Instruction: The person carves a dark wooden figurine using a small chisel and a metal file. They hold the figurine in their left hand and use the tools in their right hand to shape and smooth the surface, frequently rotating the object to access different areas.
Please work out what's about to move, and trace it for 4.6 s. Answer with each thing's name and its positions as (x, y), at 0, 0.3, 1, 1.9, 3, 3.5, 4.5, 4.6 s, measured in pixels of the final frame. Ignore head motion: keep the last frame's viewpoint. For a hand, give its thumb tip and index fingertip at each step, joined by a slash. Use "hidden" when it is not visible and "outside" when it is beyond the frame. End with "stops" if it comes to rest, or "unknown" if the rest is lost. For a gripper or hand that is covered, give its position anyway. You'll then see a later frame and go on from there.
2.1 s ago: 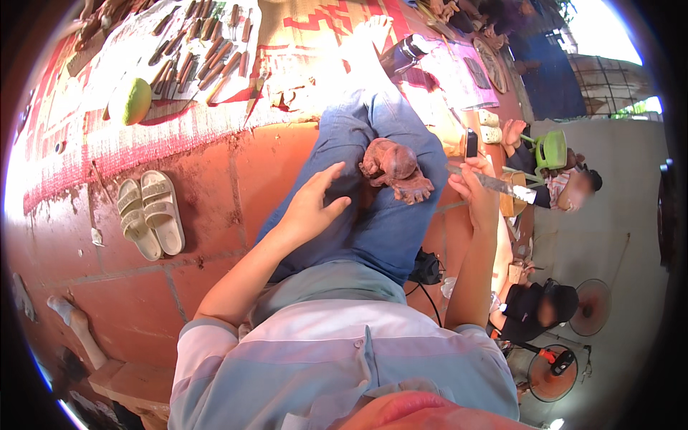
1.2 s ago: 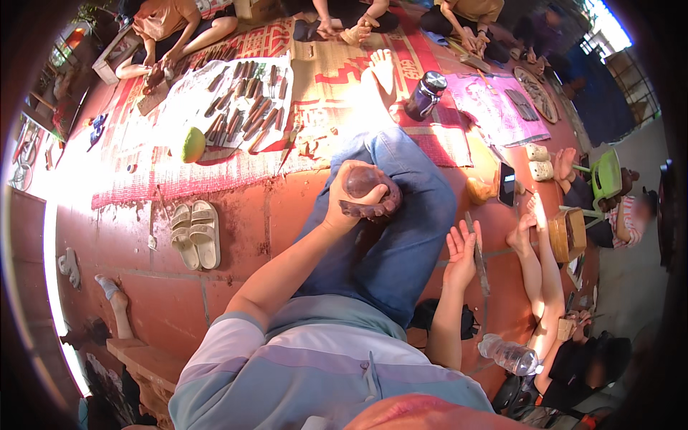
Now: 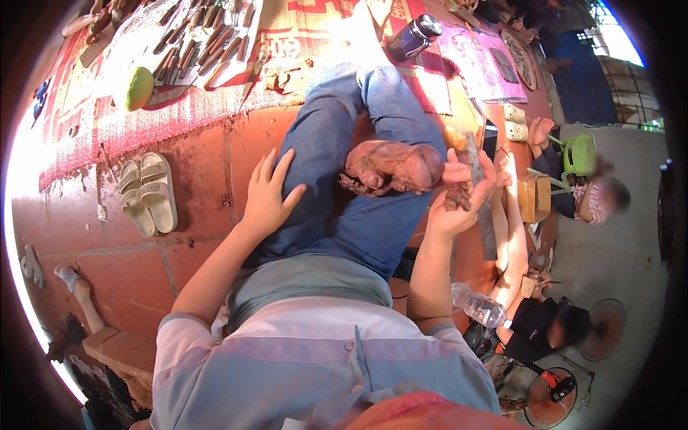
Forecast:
dark wooden figurine: (396, 169) (398, 151) (400, 103) (388, 102) (412, 114) (409, 115) (402, 130) (407, 136)
flat metal file blade: (480, 197) (490, 172) (480, 86) (474, 78) (499, 124) (498, 124) (491, 142) (491, 152)
left hand: (301, 186)/(289, 151) (296, 179)/(276, 154) (284, 154)/(282, 145) (303, 168)/(294, 137) (291, 158)/(281, 130) (270, 156)/(264, 133) (288, 85)/(264, 77) (285, 84)/(261, 83)
right hand: (495, 188)/(480, 153) (493, 147)/(475, 124) (473, 66)/(456, 59) (460, 58)/(442, 47) (492, 103)/(479, 94) (492, 102)/(477, 91) (492, 117)/(471, 105) (493, 128)/(472, 118)

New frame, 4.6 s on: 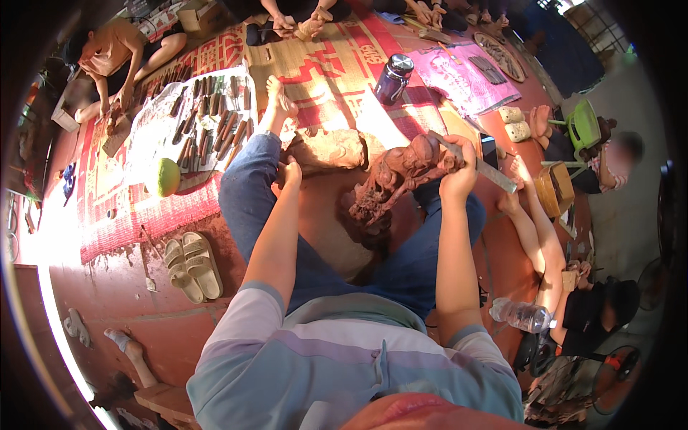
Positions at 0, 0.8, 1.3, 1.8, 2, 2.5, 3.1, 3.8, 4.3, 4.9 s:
dark wooden figurine: (396, 177) (386, 204) (379, 211) (391, 210) (383, 197) (360, 152) (348, 171) (345, 169) (351, 166) (352, 161)
flat metal file blade: (475, 163) (457, 191) (450, 196) (454, 204) (451, 178) (415, 100) (393, 104) (463, 183) (442, 199) (423, 188)
left hand: (288, 154)/(267, 158) (311, 179)/(297, 182) (276, 197)/(259, 191) (378, 231)/(369, 176) (379, 206)/(368, 165) (365, 189)/(342, 144) (354, 192)/(333, 168) (356, 185)/(328, 164) (364, 191)/(333, 170) (323, 130)/(333, 126)
right hand: (469, 141)/(447, 139) (455, 174)/(428, 173) (450, 178)/(420, 178) (448, 187)/(422, 181) (443, 158)/(414, 156) (402, 84)/(380, 92) (374, 90)/(352, 102) (448, 163)/(449, 158) (424, 184)/(423, 173) (401, 172)/(402, 166)

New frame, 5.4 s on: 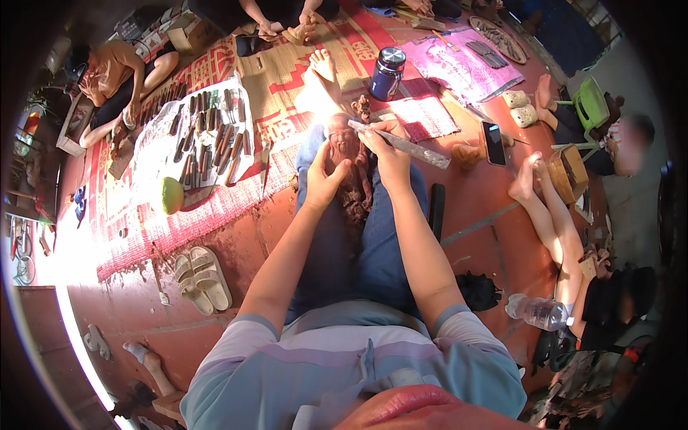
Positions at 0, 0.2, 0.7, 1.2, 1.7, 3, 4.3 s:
right hand: (369, 131)/(373, 129) (363, 130)/(368, 130) (365, 126)/(371, 126) (357, 125)/(362, 126) (358, 127)/(366, 130) (358, 122)/(370, 122) (353, 125)/(363, 127)

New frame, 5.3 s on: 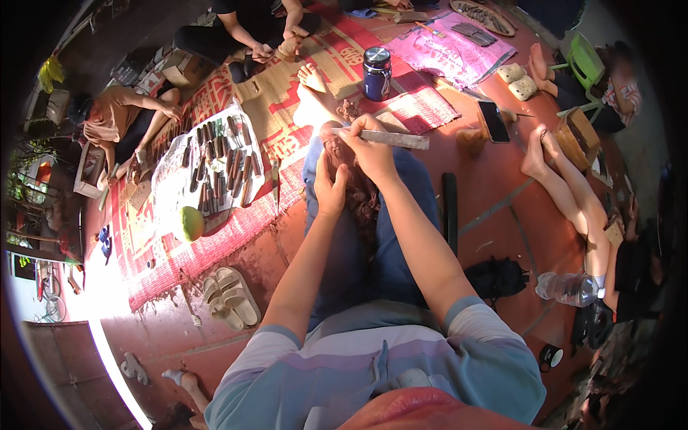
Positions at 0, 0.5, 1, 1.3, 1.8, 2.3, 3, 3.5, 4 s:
flat metal file blade: (381, 137) (383, 135) (389, 132) (387, 131) (394, 128) stops

